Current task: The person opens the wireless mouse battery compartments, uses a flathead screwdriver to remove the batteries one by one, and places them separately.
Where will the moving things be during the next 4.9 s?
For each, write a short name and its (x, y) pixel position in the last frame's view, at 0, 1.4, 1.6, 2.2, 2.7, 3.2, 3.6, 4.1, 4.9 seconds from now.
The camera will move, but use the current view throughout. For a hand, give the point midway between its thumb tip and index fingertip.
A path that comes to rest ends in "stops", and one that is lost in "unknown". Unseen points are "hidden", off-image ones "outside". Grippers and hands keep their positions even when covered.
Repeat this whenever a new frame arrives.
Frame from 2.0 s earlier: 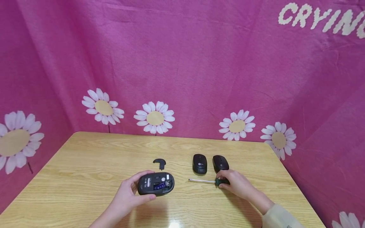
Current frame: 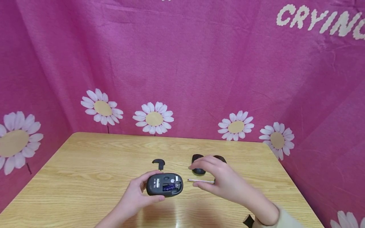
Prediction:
black wireless mouse: (165, 185) (169, 185) (167, 183) (157, 168) (147, 154) (138, 155) (136, 157) (137, 161) (135, 160)
blue-purple battery: (170, 187) (175, 188) (175, 185) (176, 167) (181, 153) (178, 154) (177, 155) (174, 162) (175, 164)
left hand: (168, 180) (172, 180) (170, 179) (162, 166) (151, 153) (142, 153) (140, 155) (141, 159) (139, 157)
right hand: (194, 174) (183, 184) (184, 181) (187, 164) (189, 153) (185, 153) (183, 154) (181, 159) (182, 162)

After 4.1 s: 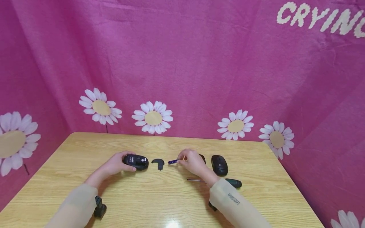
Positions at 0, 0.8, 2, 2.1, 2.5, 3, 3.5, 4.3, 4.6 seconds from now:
left hand: (141, 159) (138, 157) (137, 153) (138, 152) (143, 147) (156, 147) (172, 150) (192, 157) (196, 158)
right hand: (180, 159) (182, 162) (183, 158) (183, 158) (188, 154) (200, 148) (209, 148) (209, 156) (207, 159)

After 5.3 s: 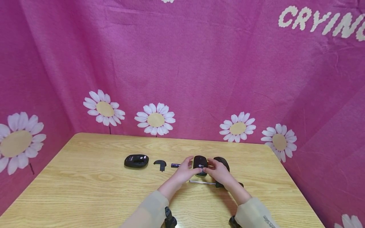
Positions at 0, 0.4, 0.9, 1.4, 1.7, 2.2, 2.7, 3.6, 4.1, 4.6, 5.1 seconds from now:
black wireless mouse: (200, 165) (201, 165) (201, 162) (202, 159) (202, 160) (203, 157) (202, 155) (192, 163) (184, 173) (185, 179) (185, 179)
left hand: (199, 160) (199, 161) (199, 160) (199, 156) (198, 154) (199, 152) (197, 151) (185, 163) (180, 171) (181, 176) (181, 176)
right hand: (207, 162) (206, 162) (207, 159) (208, 156) (208, 155) (210, 152) (208, 152) (201, 164) (197, 172) (195, 178) (194, 178)

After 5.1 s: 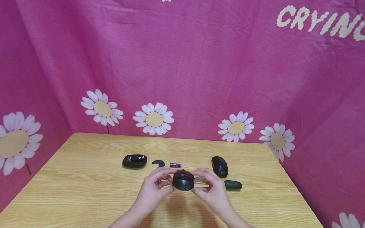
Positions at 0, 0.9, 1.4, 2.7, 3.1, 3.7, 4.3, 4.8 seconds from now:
black wireless mouse: (183, 180) (182, 181) (181, 186) (180, 197) stops
black battery cover: hidden (183, 173) (182, 173) (183, 184) (183, 183) (183, 183) (183, 181) (183, 178)
left hand: (180, 176) (178, 176) (178, 177) (179, 184) stops
right hand: (192, 178) (192, 178) (191, 177) (187, 182) (187, 183) (187, 183) (187, 181) (187, 178)

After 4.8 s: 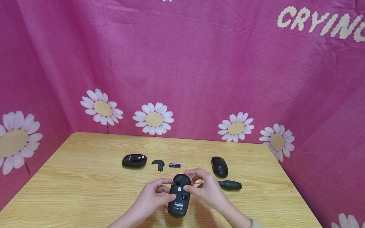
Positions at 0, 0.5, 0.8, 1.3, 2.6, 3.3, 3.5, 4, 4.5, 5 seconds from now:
black wireless mouse: (179, 197) (179, 200) (175, 199) (161, 192) (127, 184) (126, 185) (127, 185) (127, 185) (128, 182) (131, 181)
black battery cover: (183, 179) (183, 175) (182, 172) (178, 167) (158, 176) (158, 179) stops
left hand: (178, 185) (178, 187) (175, 186) (161, 179) (128, 175) (128, 176) (128, 176) (128, 175) (129, 173) (132, 169)
right hand: (187, 178) (187, 172) (187, 168) (184, 165) (164, 173) (163, 176) (163, 176) (164, 176) (167, 174) (171, 164)

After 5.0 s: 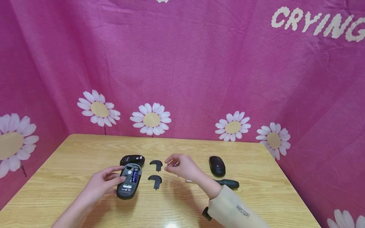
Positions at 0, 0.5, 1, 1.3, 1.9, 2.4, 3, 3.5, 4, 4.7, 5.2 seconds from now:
black wireless mouse: (129, 181) (137, 182) (150, 187) (155, 193) (160, 198) (165, 194) (171, 188) (172, 189) (172, 190) (162, 187) (153, 184)
left hand: (130, 170) (139, 170) (154, 173) (161, 178) (167, 182) (166, 176) (169, 182) (173, 185) (173, 186) (164, 182) (156, 180)
right hand: (168, 164) (170, 163) (168, 168) (169, 175) (173, 184) (178, 182) (183, 179) (184, 180) (184, 180) (197, 169) (208, 167)

